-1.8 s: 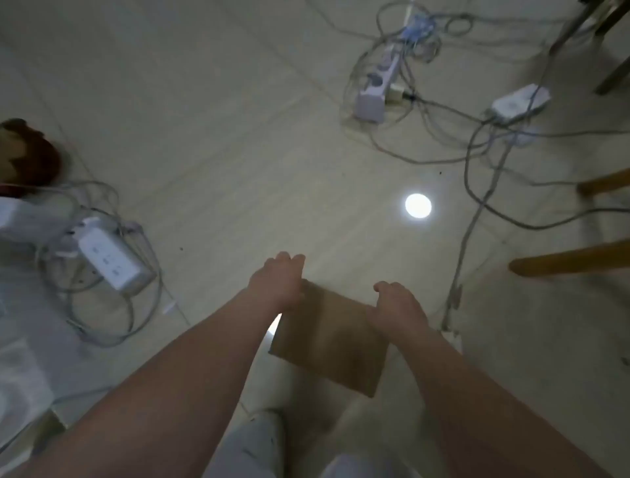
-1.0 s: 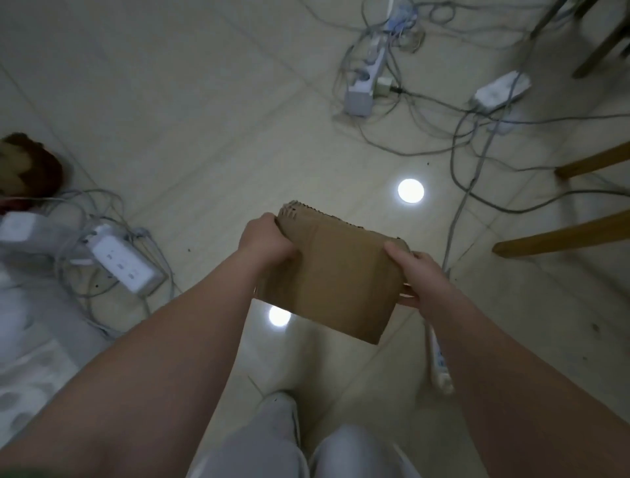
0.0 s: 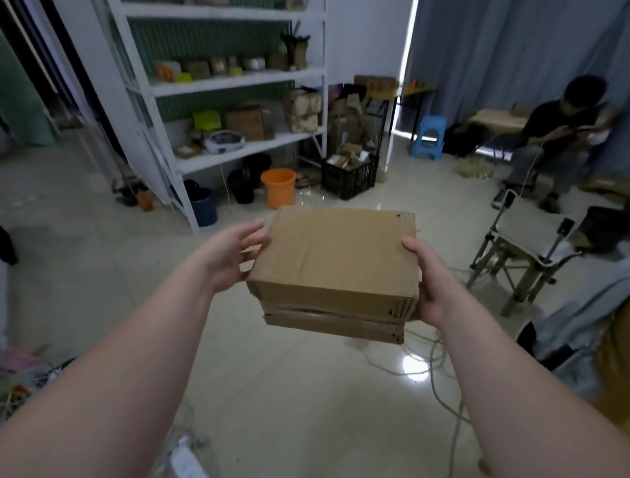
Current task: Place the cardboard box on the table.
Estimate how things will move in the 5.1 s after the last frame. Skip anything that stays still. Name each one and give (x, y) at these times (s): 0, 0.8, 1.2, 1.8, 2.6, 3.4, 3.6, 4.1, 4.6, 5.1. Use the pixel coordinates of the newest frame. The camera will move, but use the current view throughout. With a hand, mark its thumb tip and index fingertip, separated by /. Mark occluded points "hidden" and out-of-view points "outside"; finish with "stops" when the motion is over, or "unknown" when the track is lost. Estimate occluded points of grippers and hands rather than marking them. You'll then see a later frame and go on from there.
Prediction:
brown cardboard box: (335, 271) (370, 103) (356, 97) (337, 71) (374, 75) (394, 66) (400, 67) (422, 64) stops
left hand: (266, 222)/(271, 227) (319, 95)/(331, 116) (318, 105)/(323, 101) (312, 72)/(321, 86) (356, 73)/(355, 87) (378, 67)/(376, 78) (382, 71)/(382, 80) (405, 71)/(406, 77) (411, 69)/(411, 75) (411, 68)/(407, 78)
right hand: (395, 240)/(383, 257) (406, 119)/(403, 117) (389, 106)/(385, 114) (366, 84)/(359, 101) (395, 70)/(394, 84) (411, 66)/(411, 75) (416, 65)/(415, 75) (438, 61)/(433, 65) stops

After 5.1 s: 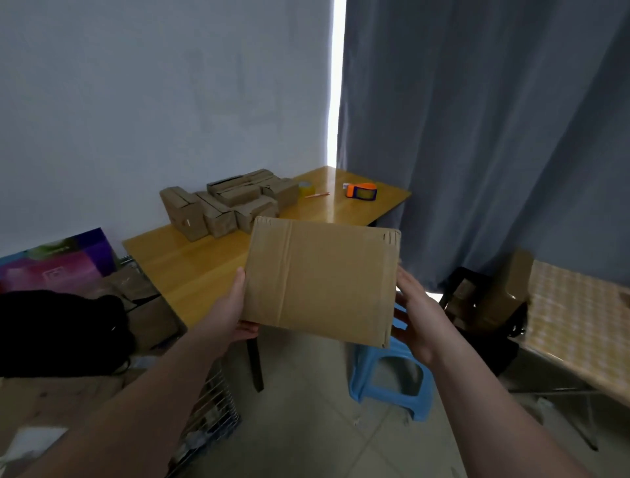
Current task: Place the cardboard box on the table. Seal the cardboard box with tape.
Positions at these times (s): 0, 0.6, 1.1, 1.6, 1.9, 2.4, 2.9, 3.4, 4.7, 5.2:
brown cardboard box: (321, 281) (344, 208) (330, 187) (303, 183) (296, 184) (300, 195) (298, 196) (301, 196) (319, 182) (318, 184)
left hand: (243, 265)/(244, 293) (288, 211)/(292, 234) (286, 190)/(296, 211) (273, 179)/(271, 194) (268, 180)/(266, 192) (274, 184)/(271, 194) (276, 200)/(270, 189) (282, 200)/(279, 194) (324, 195)/(323, 175) (322, 196)/(323, 176)
right hand: (389, 267)/(386, 260) (376, 195)/(369, 200) (355, 182)/(350, 187) (327, 183)/(322, 191) (321, 182)/(315, 190) (327, 188)/(323, 193) (320, 195)/(321, 191) (318, 190)/(321, 188) (359, 197)/(365, 187) (354, 200)/(358, 198)

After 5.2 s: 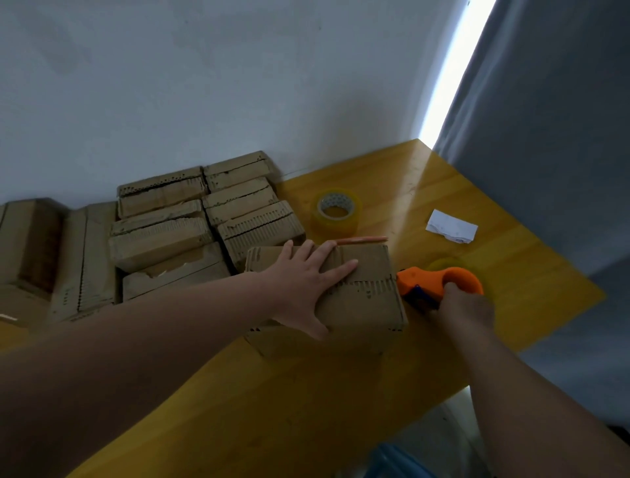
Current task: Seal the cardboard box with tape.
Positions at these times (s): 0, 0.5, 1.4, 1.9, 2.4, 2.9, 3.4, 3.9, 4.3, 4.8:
brown cardboard box: (328, 299) (254, 377) (188, 454) (194, 446) (195, 451) stops
orange and blue tape dispenser: (441, 289) (380, 272) (183, 403) (161, 390) (164, 394) (166, 398) (147, 419) (146, 418) (153, 411) (134, 422)
left hand: (330, 331)/(359, 256) (256, 415)/(301, 313) (182, 436)/(203, 333) (182, 419)/(206, 322) (160, 329)/(175, 335) (185, 345)/(201, 346) (195, 363)/(208, 358) (185, 361)/(192, 348) (150, 336)/(156, 345) (128, 333)/(133, 345)
right hand: (435, 304)/(448, 293) (399, 255)/(400, 268) (265, 388)/(247, 309) (252, 378)/(223, 301) (255, 379)/(221, 307) (256, 378)/(223, 305) (245, 399)/(220, 314) (242, 400)/(223, 310) (240, 391)/(217, 298) (220, 399)/(183, 306)

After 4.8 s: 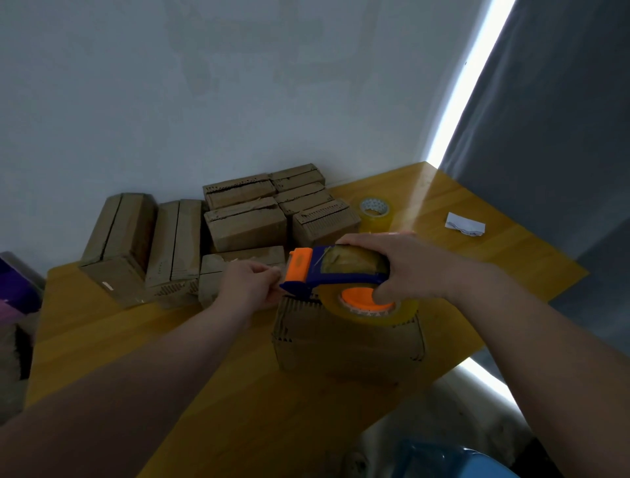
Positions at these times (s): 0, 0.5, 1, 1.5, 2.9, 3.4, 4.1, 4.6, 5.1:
brown cardboard box: (348, 333) (348, 333) (347, 327) (348, 326) (291, 344) (299, 342) (300, 352) (287, 348) (273, 345)
orange and blue tape dispenser: (349, 279) (366, 283) (365, 282) (363, 280) (301, 289) (363, 284) (376, 290) (400, 295) (412, 300)
left hand: (275, 268)/(281, 276) (250, 274)/(256, 288) (279, 291)/(281, 300) (312, 325)/(295, 292) (275, 376)/(278, 282) (278, 373)/(278, 290) (293, 374)/(294, 287) (307, 372)/(308, 283) (325, 375)/(316, 282)
right hand: (366, 295)/(334, 237) (373, 295)/(342, 243) (374, 293)/(345, 245) (371, 288)/(343, 240) (295, 261)/(301, 264) (359, 257)/(354, 262) (375, 273)/(372, 268) (386, 277)/(395, 279) (405, 279)/(407, 283)

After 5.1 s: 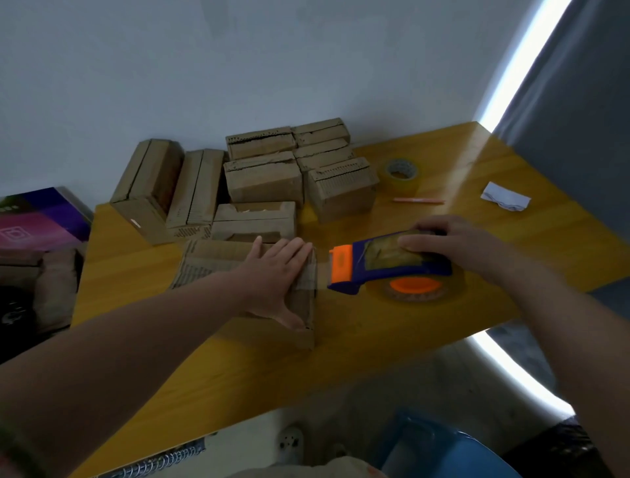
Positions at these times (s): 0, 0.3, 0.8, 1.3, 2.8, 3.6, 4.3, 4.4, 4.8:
brown cardboard box: (248, 289) (250, 288) (244, 290) (242, 291) (242, 282) (237, 299) (199, 313) stops
orange and blue tape dispenser: (397, 265) (386, 283) (362, 283) (359, 284) (355, 303) (348, 282) (263, 253) (246, 269) (238, 284)
left hand: (306, 325)/(312, 239) (312, 326)/(318, 240) (306, 326)/(309, 239) (304, 327)/(310, 240) (325, 304)/(294, 255) (281, 328)/(279, 283) (189, 263)/(202, 261) (172, 248)/(204, 270) (181, 276)/(184, 283)
right hand: (389, 242)/(397, 248) (376, 265)/(382, 261) (341, 310)/(334, 261) (354, 296)/(333, 266) (313, 283)/(296, 240) (355, 294)/(344, 259) (278, 284)/(265, 223) (263, 302)/(244, 240) (252, 305)/(225, 237)

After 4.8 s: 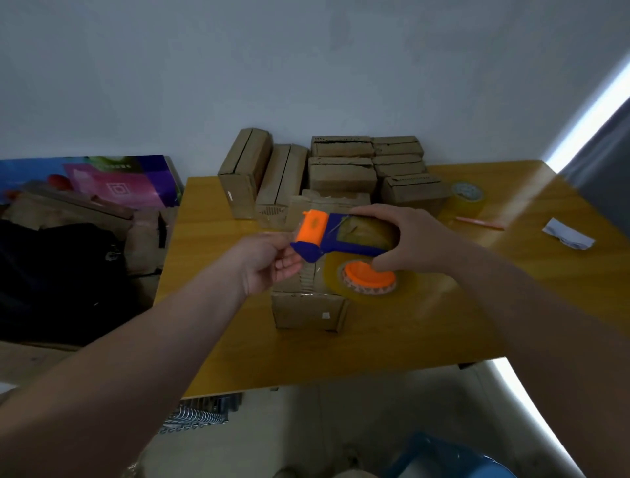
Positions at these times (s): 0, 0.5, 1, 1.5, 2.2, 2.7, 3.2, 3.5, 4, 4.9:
orange and blue tape dispenser: (352, 248) (361, 262) (399, 288) (397, 293) (384, 296) (385, 297) (391, 298) (398, 293) (413, 310) (411, 344)
left hand: (300, 236)/(305, 241) (279, 247)/(282, 251) (260, 276)/(258, 289) (266, 285)/(266, 299) (288, 290)/(273, 265) (336, 326)/(327, 269) (337, 334)/(341, 272) (336, 335)/(341, 274) stops
right hand: (363, 268)/(348, 209) (373, 276)/(339, 215) (408, 301)/(368, 249) (401, 307)/(369, 256) (382, 313)/(361, 255) (385, 313)/(363, 256) (393, 314)/(368, 258) (409, 312)/(377, 252) (410, 321)/(380, 272) (402, 340)/(387, 321)

